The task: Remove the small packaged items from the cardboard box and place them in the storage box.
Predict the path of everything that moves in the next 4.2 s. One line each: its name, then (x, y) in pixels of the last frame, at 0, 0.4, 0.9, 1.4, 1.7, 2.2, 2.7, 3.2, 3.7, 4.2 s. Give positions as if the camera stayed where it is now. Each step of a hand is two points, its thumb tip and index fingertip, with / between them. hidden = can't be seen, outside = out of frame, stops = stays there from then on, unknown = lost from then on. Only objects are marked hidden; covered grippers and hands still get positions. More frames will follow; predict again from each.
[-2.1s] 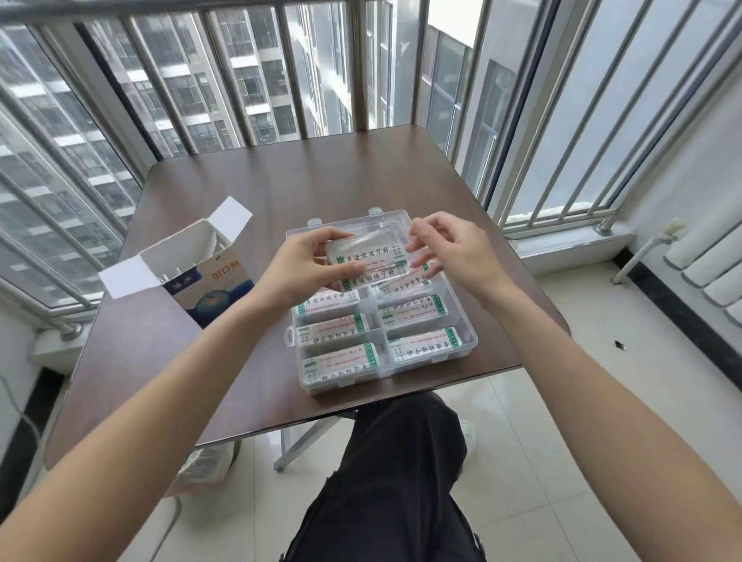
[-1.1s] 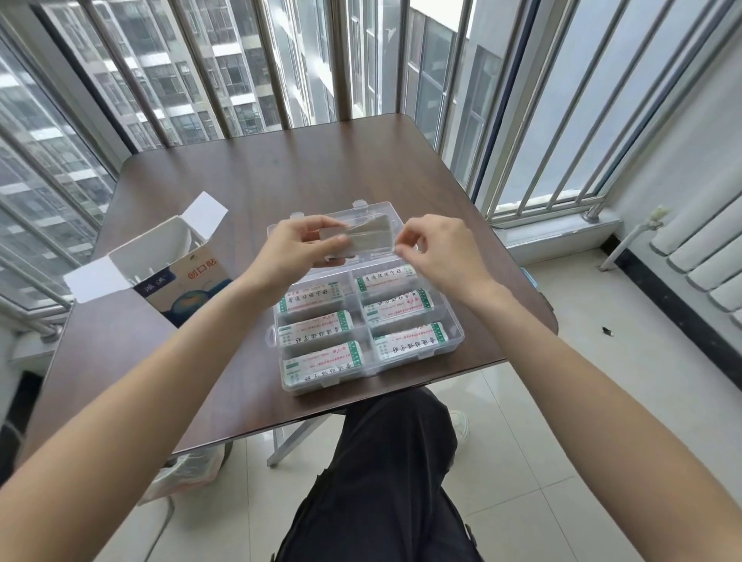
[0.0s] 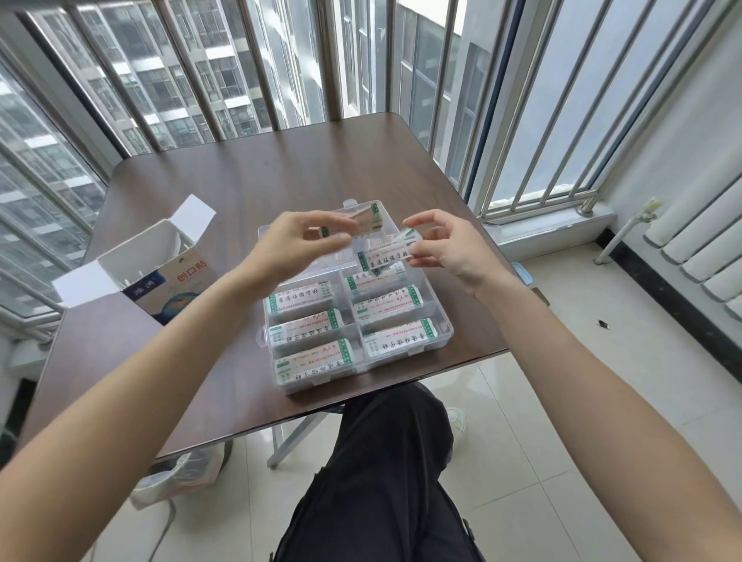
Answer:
white and blue cardboard box: (158, 273) (158, 273) (158, 273) (158, 273) (158, 273) (158, 273) (158, 273) (158, 273) (163, 282) (136, 258)
bunch of wrapped bandages: (373, 238) (367, 253) (377, 270) (381, 278) (379, 276) (380, 277) (384, 278) (366, 283) stops
left hand: (353, 243)/(359, 225) (357, 251)/(361, 239) (377, 258)/(375, 255) (381, 270)/(367, 262) (356, 251)/(358, 253) (378, 271)/(367, 266) (376, 273)/(364, 268) (348, 251)/(342, 250) (168, 304)/(125, 240) (164, 290)/(132, 228)
right hand: (412, 253)/(405, 230) (393, 258)/(394, 255) (388, 262)/(395, 261) (390, 254)/(396, 259) (393, 250)/(396, 255) (400, 240)/(397, 248) (401, 256)/(413, 267) (390, 223)/(388, 230) (170, 231)/(166, 225) (151, 277)/(141, 249)

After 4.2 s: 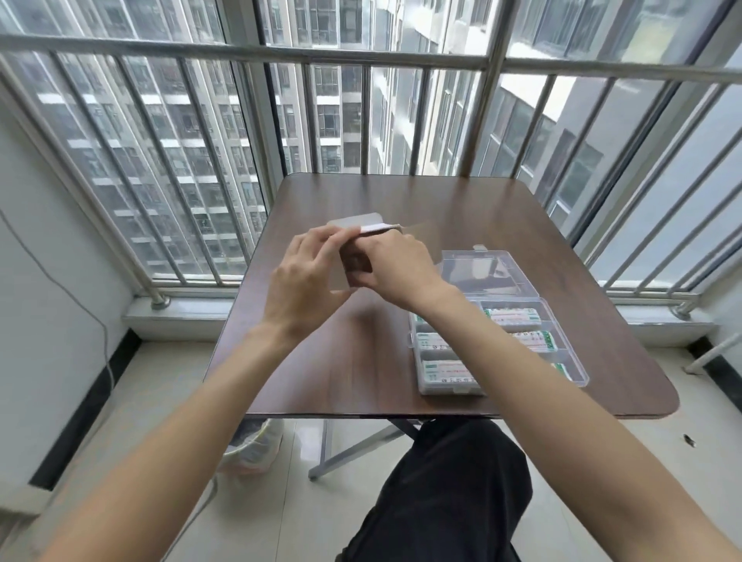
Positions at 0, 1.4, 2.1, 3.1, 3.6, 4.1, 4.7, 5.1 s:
white and blue cardboard box: (354, 249) (341, 272) (338, 262) stops
bunch of wrapped bandages: hidden (366, 231) (443, 279) (458, 304) (403, 280) (401, 282) (468, 280) (528, 300)
single wrapped bandage: hidden hidden hidden hidden (470, 291) (440, 312) (450, 312) (450, 312)
left hand: (356, 279)/(355, 227) (339, 284)/(318, 225) (441, 278)/(453, 279) (449, 304)/(455, 302) (397, 278)/(401, 275) (401, 278)/(404, 277) (467, 273)/(465, 272) (506, 292)/(494, 293)
right hand: (348, 266)/(342, 244) (386, 232)/(384, 213) (460, 283)/(460, 256) (503, 277)/(494, 286) (477, 289)/(478, 278) (448, 302)/(447, 301) (479, 281)/(475, 262) (552, 302)/(547, 293)

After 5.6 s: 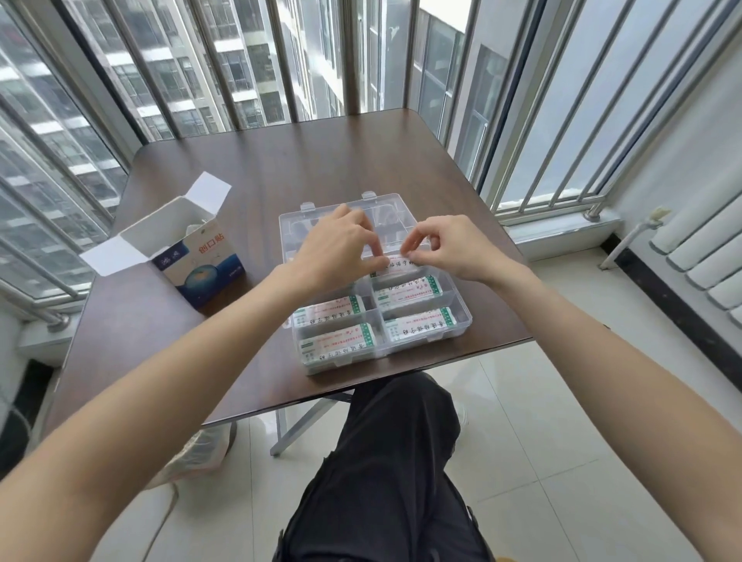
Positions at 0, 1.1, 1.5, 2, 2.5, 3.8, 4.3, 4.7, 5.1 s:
white and blue cardboard box: (183, 251) (183, 251) (166, 229) (198, 237) (195, 262) (184, 264) stops
bunch of wrapped bandages: hidden hidden hidden hidden (202, 252) (294, 229) (333, 250) (338, 248) (350, 233)
left hand: (394, 255)/(383, 250) (206, 232)/(170, 188) (154, 269)/(143, 199) (193, 277)/(183, 213) (201, 292)/(179, 224) (293, 240)/(283, 209) (322, 249)/(317, 230) (330, 248)/(326, 224) (333, 232)/(326, 210)
right hand: (406, 255)/(403, 254) (282, 194)/(272, 188) (203, 238)/(200, 226) (203, 260)/(197, 256) (208, 264)/(188, 252) (326, 208)/(323, 224) (378, 229)/(375, 216) (353, 247)/(357, 235) (371, 229)/(363, 215)

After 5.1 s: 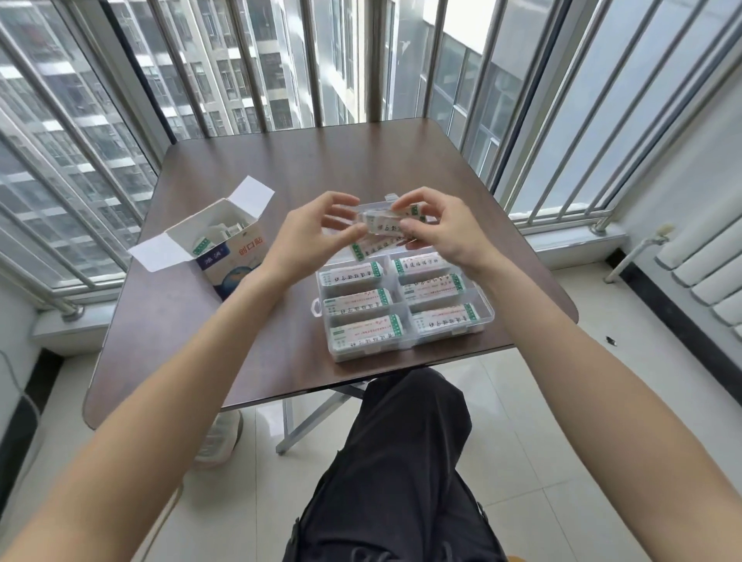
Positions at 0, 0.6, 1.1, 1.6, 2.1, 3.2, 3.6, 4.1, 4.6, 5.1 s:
white and blue cardboard box: (220, 248) (220, 248) (220, 248) (220, 248) (220, 248) (220, 248) (220, 248) (215, 228) (240, 232) (230, 232)
bunch of wrapped bandages: (383, 228) (425, 249) (424, 253) (432, 257) (427, 261) (431, 258) (412, 267) stops
left hand: (365, 226)/(359, 206) (409, 252)/(407, 233) (412, 237)/(405, 234) (417, 254)/(413, 250) (413, 252)/(414, 249) (420, 246)/(416, 243) (286, 234)/(260, 179) (221, 259)/(187, 201) (227, 253)/(218, 207) (238, 266)/(195, 202)
right hand: (401, 226)/(394, 212) (436, 252)/(431, 241) (433, 250)/(427, 246) (445, 243)/(436, 237) (431, 251)/(435, 253) (456, 230)/(464, 251) (349, 209)/(341, 204) (237, 236)/(248, 215) (237, 244)/(217, 219) (256, 218)/(234, 198)

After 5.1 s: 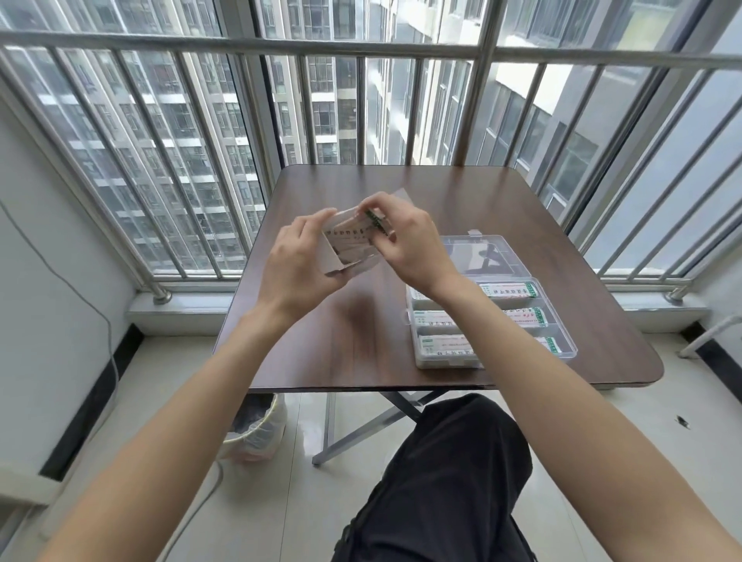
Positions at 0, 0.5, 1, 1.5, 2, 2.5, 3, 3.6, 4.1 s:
white and blue cardboard box: (351, 240) (321, 257) stops
bunch of wrapped bandages: (362, 227) (369, 206) (399, 252) (445, 277) (412, 273) (410, 267) (443, 287) (446, 299) (467, 296)
left hand: (352, 269)/(330, 212) (327, 270)/(295, 215) (410, 267)/(407, 227) (441, 278)/(440, 270) (409, 275)/(410, 272) (410, 268)/(411, 262) (442, 286)/(435, 285) (455, 304)/(434, 296) (438, 282)/(433, 286)
right hand: (378, 231)/(365, 213) (394, 214)/(393, 213) (418, 254)/(423, 250) (482, 280)/(478, 266) (516, 279)/(515, 279) (459, 305)/(449, 297) (497, 276)/(487, 275) (469, 297)/(468, 300) (492, 290)/(486, 291)

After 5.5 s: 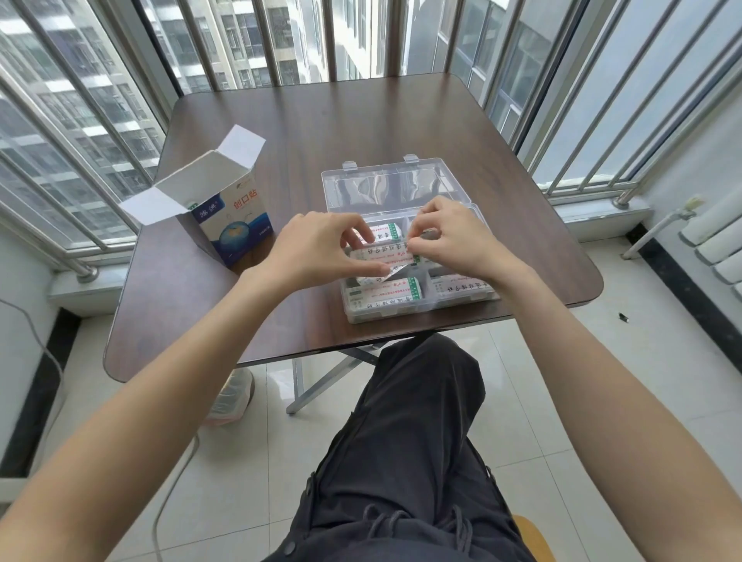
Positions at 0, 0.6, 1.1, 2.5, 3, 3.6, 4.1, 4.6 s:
white and blue cardboard box: (218, 209) (218, 209) (218, 209) (218, 209) (218, 209) (220, 208) (230, 173) (264, 175)
bunch of wrapped bandages: (383, 257) (377, 262) (377, 260) (376, 263) (378, 262) (343, 267) stops
left hand: (397, 261)/(373, 241) (367, 258)/(377, 245) (368, 252)/(371, 245) (372, 251)/(370, 245) (371, 252)/(364, 245) (233, 223)/(166, 153) (227, 212)/(194, 142) (249, 215)/(228, 148)
right hand: (404, 242)/(407, 248) (390, 253)/(393, 250) (382, 246)/(387, 244) (392, 245)/(393, 248) (390, 238)/(394, 247) (260, 164)/(246, 156) (248, 175)/(262, 172) (258, 218)/(250, 194)

